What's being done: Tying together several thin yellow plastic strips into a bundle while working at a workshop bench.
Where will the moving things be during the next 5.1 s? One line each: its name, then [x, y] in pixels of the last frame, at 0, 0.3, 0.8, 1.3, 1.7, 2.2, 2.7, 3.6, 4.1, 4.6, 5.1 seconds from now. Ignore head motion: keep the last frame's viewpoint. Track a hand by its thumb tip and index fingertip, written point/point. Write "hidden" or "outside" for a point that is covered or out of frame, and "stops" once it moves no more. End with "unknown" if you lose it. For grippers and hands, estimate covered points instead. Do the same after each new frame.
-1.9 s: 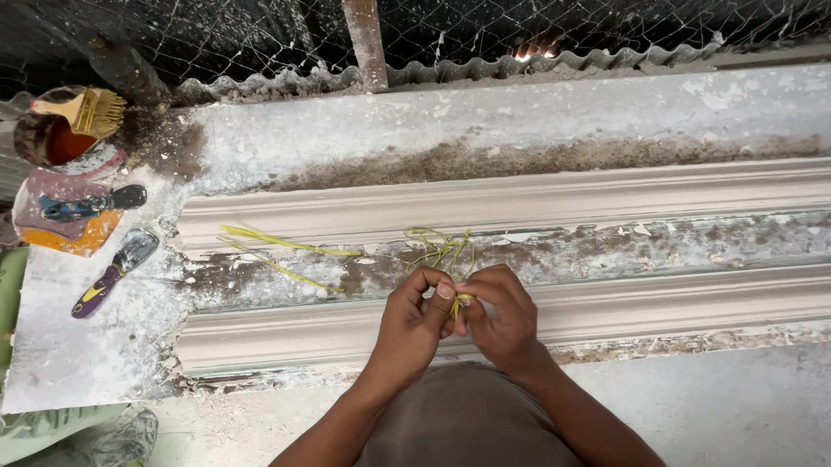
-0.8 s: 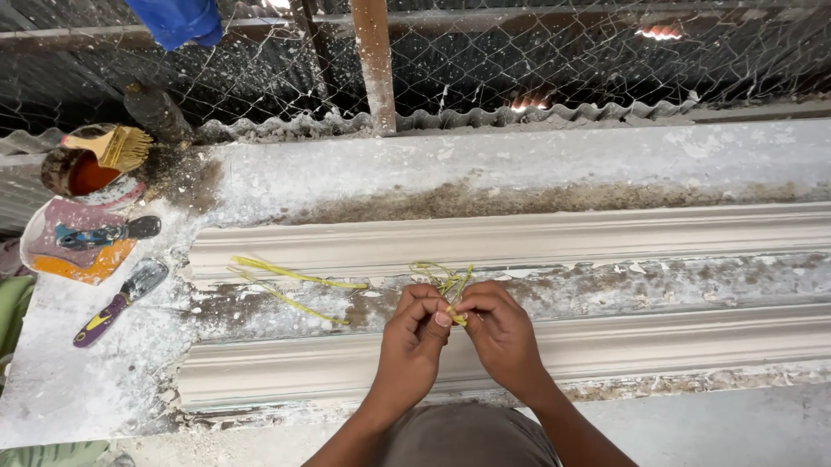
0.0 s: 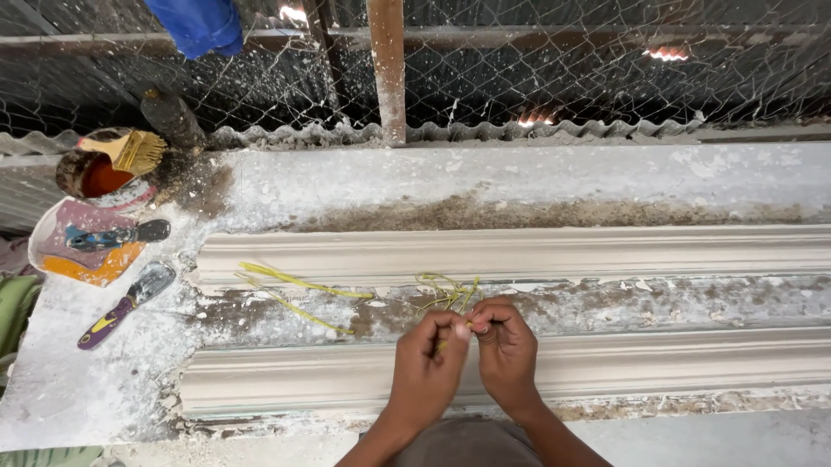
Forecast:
thin yellow plastic strip: [454, 332] [466, 323] [462, 318] [466, 328] [461, 314] [438, 321] [466, 319] [432, 317] [448, 306] [444, 302] hidden
thin yellow plastic strip: [296, 310] [296, 310] [296, 310] [296, 310] [296, 310] [296, 310] [296, 310] [296, 310] [296, 310] [306, 297] [458, 304]
left hand: [465, 329]/[465, 330] [470, 335]/[469, 318] [444, 317]/[453, 322] [447, 356]/[454, 355] [427, 323]/[436, 330] [417, 302]/[436, 300] [458, 333]/[445, 338] [414, 313]/[406, 312] [366, 326]/[368, 318] [360, 328]/[367, 315] [431, 339]/[437, 333]
right hand: [475, 324]/[476, 322] [479, 323]/[480, 321] [473, 323]/[462, 321] [494, 333]/[487, 344] [495, 308]/[492, 309] [459, 356]/[468, 356] [493, 314]/[494, 313] [436, 354]/[442, 355] [462, 314]/[459, 313] [453, 319]/[441, 324] [460, 299]/[448, 301]

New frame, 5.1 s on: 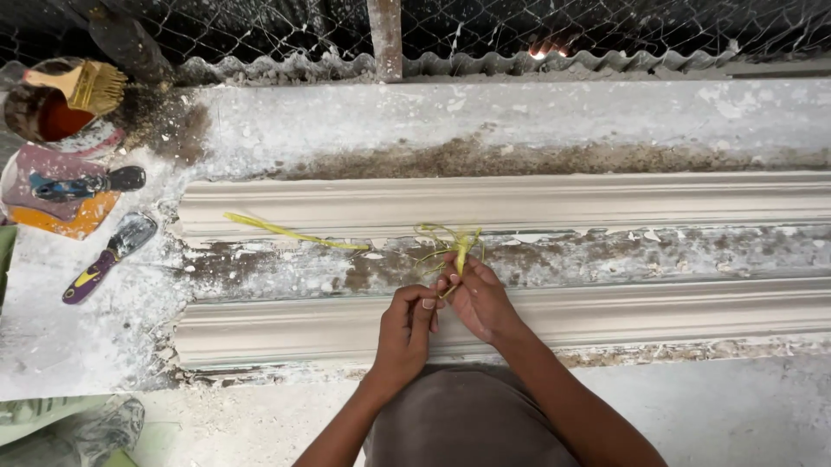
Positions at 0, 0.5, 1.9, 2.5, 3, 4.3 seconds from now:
thin yellow plastic strip: [458, 266] [467, 262] [428, 278] [393, 275] [395, 273] [408, 250]
left hand: [429, 302]/[436, 295] [434, 281]/[439, 277] [375, 248]/[380, 251] [353, 293]/[333, 259] [382, 279]/[388, 270] [403, 303]/[406, 295]
right hand: [460, 259]/[447, 261] [473, 257]/[467, 272] [440, 279]/[437, 277] [397, 269]/[395, 273] [422, 279]/[416, 277] [428, 283]/[429, 292]

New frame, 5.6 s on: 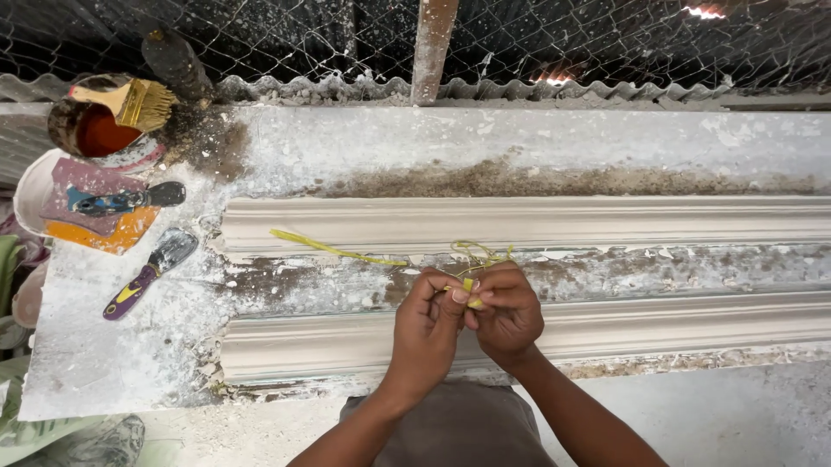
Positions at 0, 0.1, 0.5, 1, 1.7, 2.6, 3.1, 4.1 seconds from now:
thin yellow plastic strip: [470, 293] [472, 297] [474, 294] [455, 280] [445, 273] [438, 304] [466, 290] [443, 279]
left hand: [460, 292]/[464, 294] [465, 294]/[460, 292] [465, 294]/[472, 289] [447, 286]/[452, 282] [434, 276]/[444, 282] [461, 294]/[463, 283] [453, 296]/[461, 294] [424, 290]/[436, 296]
right hand: [474, 303]/[487, 294] [471, 314]/[489, 301] [467, 292]/[485, 294] [464, 279]/[461, 272] [443, 291]/[440, 268] [471, 286]/[469, 282] [460, 296]/[448, 283] [484, 270]/[477, 273]

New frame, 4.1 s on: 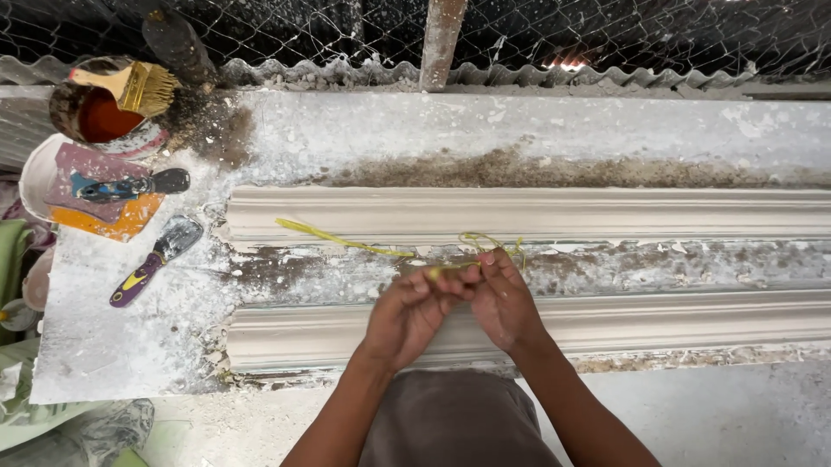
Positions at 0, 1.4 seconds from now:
thin yellow plastic strip: [449, 270] [488, 279]
left hand: [430, 282]/[443, 287] [450, 294]/[466, 300]
right hand: [491, 261]/[484, 264] [504, 278]/[503, 280]

